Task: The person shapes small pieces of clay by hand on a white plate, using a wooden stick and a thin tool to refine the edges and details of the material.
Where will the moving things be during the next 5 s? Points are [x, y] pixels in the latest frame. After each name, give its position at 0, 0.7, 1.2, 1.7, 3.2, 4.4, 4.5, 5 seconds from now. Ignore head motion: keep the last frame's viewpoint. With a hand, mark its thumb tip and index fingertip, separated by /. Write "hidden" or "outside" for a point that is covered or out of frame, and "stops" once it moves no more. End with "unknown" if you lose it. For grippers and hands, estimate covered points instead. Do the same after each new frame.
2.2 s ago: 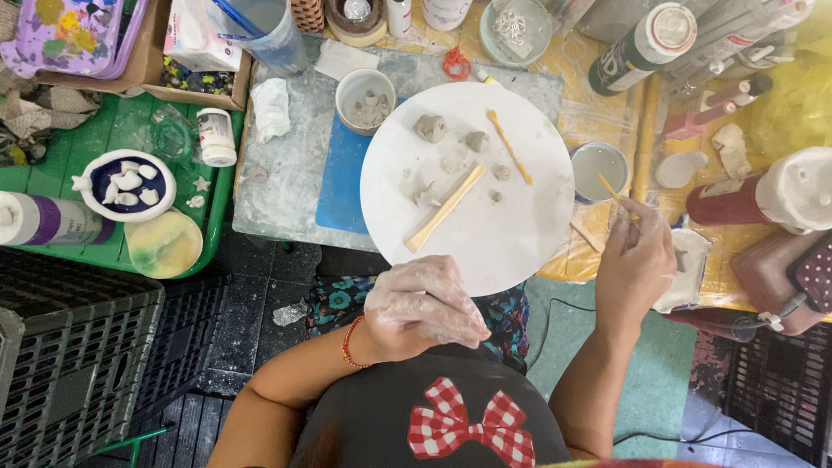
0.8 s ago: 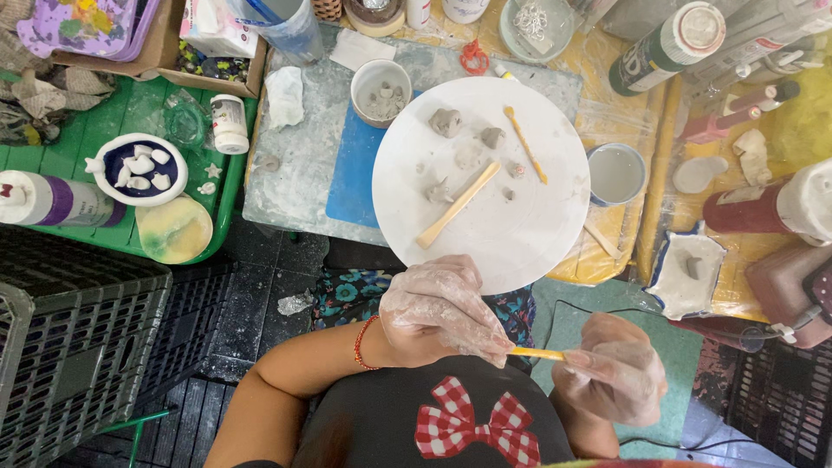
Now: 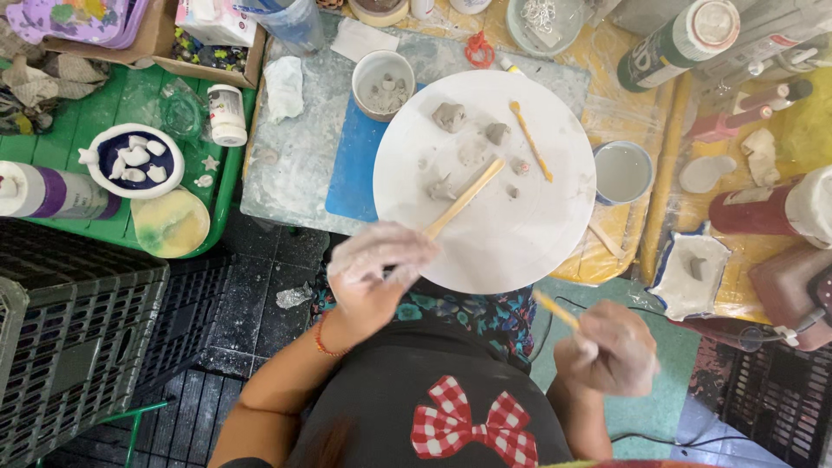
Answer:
thin yellow sculpting stick: [567, 319] [542, 269] [537, 269] [557, 289] [569, 355] [581, 367] [606, 382] [573, 363]
gray fin-shaped clay piece: [441, 190] [441, 190] [441, 190] [452, 238] [504, 336] [501, 339] [501, 337] [505, 329]
left hand: [430, 260]/[430, 253] [406, 179]/[405, 176] [445, 208]/[419, 172] [443, 249]/[400, 217] [484, 353]/[435, 290] [472, 350]/[436, 283] [475, 346]/[434, 280] [482, 343]/[444, 278]
right hand: [580, 331]/[591, 316] [555, 271]/[570, 275] [546, 270]/[559, 272] [576, 289]/[582, 287] [585, 363]/[601, 345] [609, 381]/[627, 365] [626, 390]/[631, 368] [592, 374]/[617, 358]

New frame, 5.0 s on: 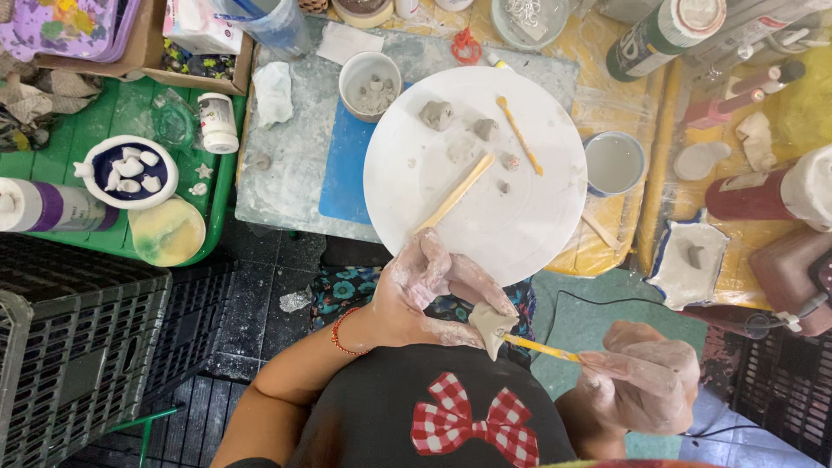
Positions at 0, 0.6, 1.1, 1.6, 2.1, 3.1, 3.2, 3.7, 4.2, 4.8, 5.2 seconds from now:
thin yellow sculpting stick: [567, 356] [565, 353] [556, 355] [559, 360] [577, 374] [560, 375] [547, 367] [539, 366] [532, 373] [541, 362] [568, 372]
gray fin-shaped clay piece: [491, 326] [493, 328] [493, 332] [491, 337] [488, 340] [489, 319] [487, 312] stops
left hand: [473, 340]/[433, 277] [477, 347]/[433, 284] [477, 355]/[429, 296] [474, 354]/[453, 274] [469, 355]/[430, 284] [488, 339]/[435, 286] [485, 335]/[432, 287] [483, 339]/[420, 304] [478, 340]/[417, 305] [484, 328]/[441, 316] [482, 335]/[411, 283]
right hand: [585, 366]/[611, 349] [585, 355]/[607, 345] [571, 361]/[594, 345] [567, 362]/[600, 352] [593, 386]/[621, 365] [568, 385]/[596, 371] [550, 373]/[580, 365] [534, 375]/[567, 369] [535, 381]/[555, 367] [549, 366]/[571, 358] [578, 380]/[592, 365]

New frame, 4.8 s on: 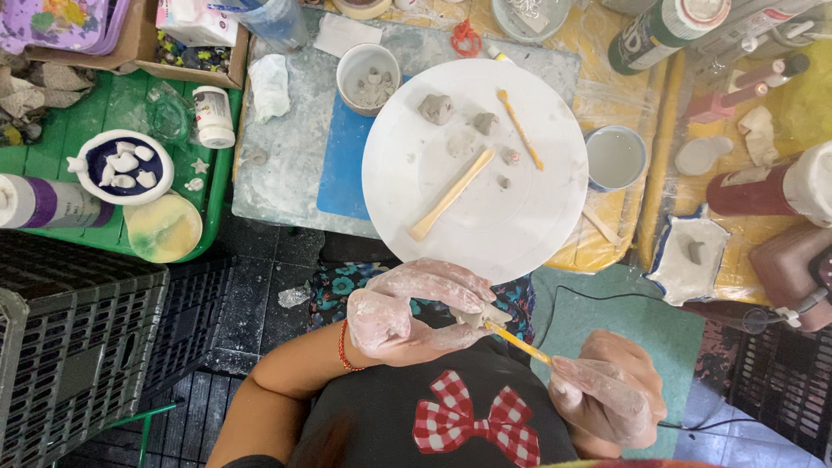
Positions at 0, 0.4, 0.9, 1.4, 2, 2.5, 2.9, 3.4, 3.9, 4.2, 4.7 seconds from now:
thin yellow sculpting stick: [541, 358] [568, 367] [587, 354] [576, 356] [564, 362] [570, 364] [570, 354] [583, 349] [539, 363] [530, 356] [524, 358]
gray fin-shaped clay piece: [481, 315] [481, 309] [491, 331] [494, 342] [490, 336] [491, 336] [490, 330] [492, 311] [475, 297] [472, 297] [473, 304]
left hand: [484, 324]/[440, 313] [481, 331]/[409, 280] [483, 355]/[423, 285] [477, 363]/[431, 285] [477, 357]/[428, 279] [475, 354]/[430, 279] [474, 354]/[427, 279] [490, 332]/[428, 286] [474, 314]/[412, 307] [473, 310]/[415, 283] [473, 317]/[411, 298]
right hand: [549, 361]/[571, 354] [578, 375]/[592, 360] [605, 364]/[615, 345] [593, 362]/[598, 346] [567, 363]/[586, 355] [580, 372]/[587, 352] [579, 351]/[598, 342] [603, 354]/[611, 338] [545, 375]/[568, 361] [529, 377]/[556, 356] [530, 369]/[545, 354]

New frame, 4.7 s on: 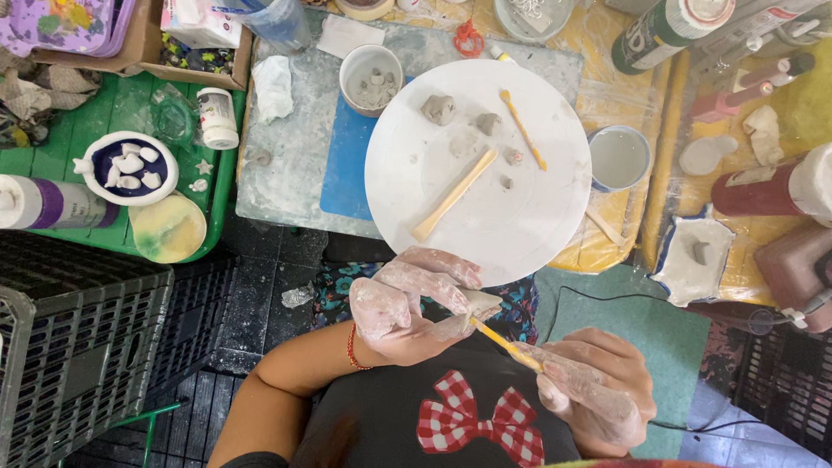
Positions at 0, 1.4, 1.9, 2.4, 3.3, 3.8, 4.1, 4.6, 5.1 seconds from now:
thin yellow sculpting stick: [526, 359] [533, 358] [540, 357] [542, 350] [580, 358] [602, 349] [590, 289] [582, 273] [533, 281]
gray fin-shaped clay piece: [476, 304] [474, 307] [477, 306] [480, 301] [490, 315] [485, 300] [466, 232] stops
left hand: [475, 317]/[414, 298] [476, 315]/[407, 300] [478, 318]/[409, 300] [478, 312]/[403, 291] [493, 338]/[425, 287] [489, 327]/[428, 278] [478, 247]/[450, 237] [471, 266]/[470, 216] [457, 264]/[483, 242]
right hand: [533, 370]/[547, 355] [545, 367]/[557, 351] [548, 360]/[557, 354] [552, 353]/[565, 344] [598, 364]/[613, 351] [617, 345]/[627, 334] [607, 284]/[617, 289] [598, 274]/[605, 278] [550, 291]/[559, 286]

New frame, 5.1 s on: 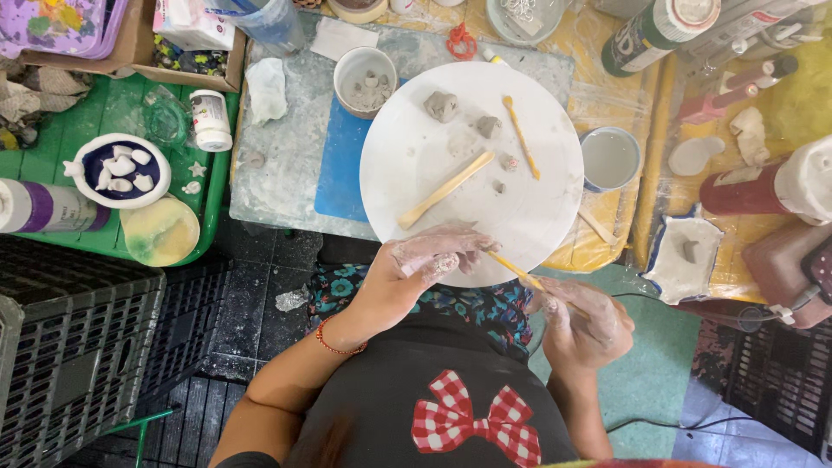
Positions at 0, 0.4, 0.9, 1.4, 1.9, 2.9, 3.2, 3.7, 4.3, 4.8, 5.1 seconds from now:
thin yellow sculpting stick: [530, 279] [523, 278] [524, 289] [515, 287] [519, 284] [531, 276] [531, 274] [628, 211] [636, 185] [637, 199] [631, 202]
left hand: [455, 263]/[481, 241] [460, 277]/[477, 253] [468, 280]/[478, 260] [468, 279]/[483, 260] [474, 282]/[485, 264] [453, 252]/[501, 245] [454, 256]/[497, 250] [467, 269]/[465, 224] [458, 250]/[470, 196] [464, 246]/[475, 191] [467, 246]/[483, 191]
right hand: [547, 289]/[556, 285] [541, 283]/[545, 279] [543, 297]/[542, 290] [531, 289]/[538, 287] [538, 281]/[543, 283] [552, 285]/[558, 284] [552, 281]/[555, 279] [635, 224]/[643, 224] [634, 189]/[643, 185] [638, 208]/[647, 205] [632, 210]/[641, 207]

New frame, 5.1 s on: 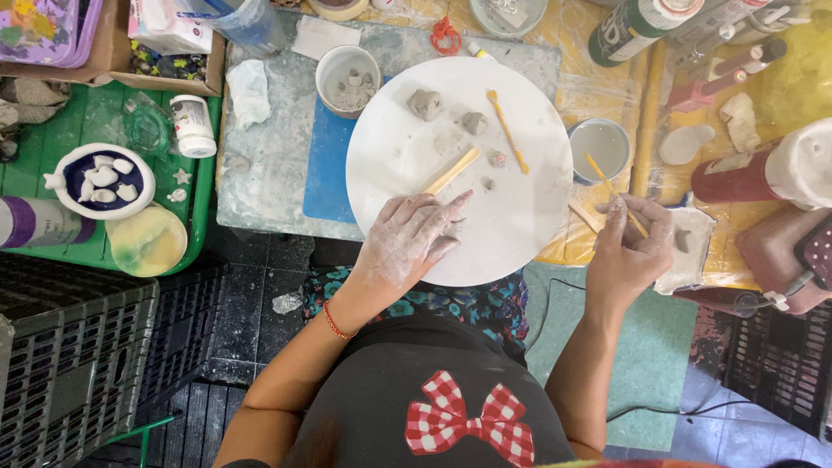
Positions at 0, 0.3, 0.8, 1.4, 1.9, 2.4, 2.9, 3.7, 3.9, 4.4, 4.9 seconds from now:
thin yellow sculpting stick: [618, 196] [599, 221] [599, 334] [590, 351] [582, 348] [582, 355] [578, 351] [576, 348] [571, 358] [579, 350] [573, 349]
gray fin-shaped clay piece: [451, 229] [469, 244] [490, 308] [487, 317] [486, 322] [485, 323] [483, 325] [481, 331] stops
left hand: [455, 247]/[466, 191] [466, 264]/[460, 191] [479, 336]/[469, 253] [480, 347]/[465, 272] [481, 354]/[465, 278] [478, 354]/[465, 280] [479, 359]/[460, 279] [473, 362]/[470, 289] [474, 360]/[465, 285] [471, 363]/[469, 287] [472, 364]/[471, 289]
right hand: [618, 204]/[627, 201] [610, 226]/[618, 228] [630, 341]/[616, 326] [621, 358]/[623, 337] [613, 356]/[614, 334] [615, 355]/[613, 339] [608, 357]/[612, 337] [605, 346]/[607, 329] [600, 351]/[599, 337] [607, 350]/[612, 333] [599, 352]/[605, 334]

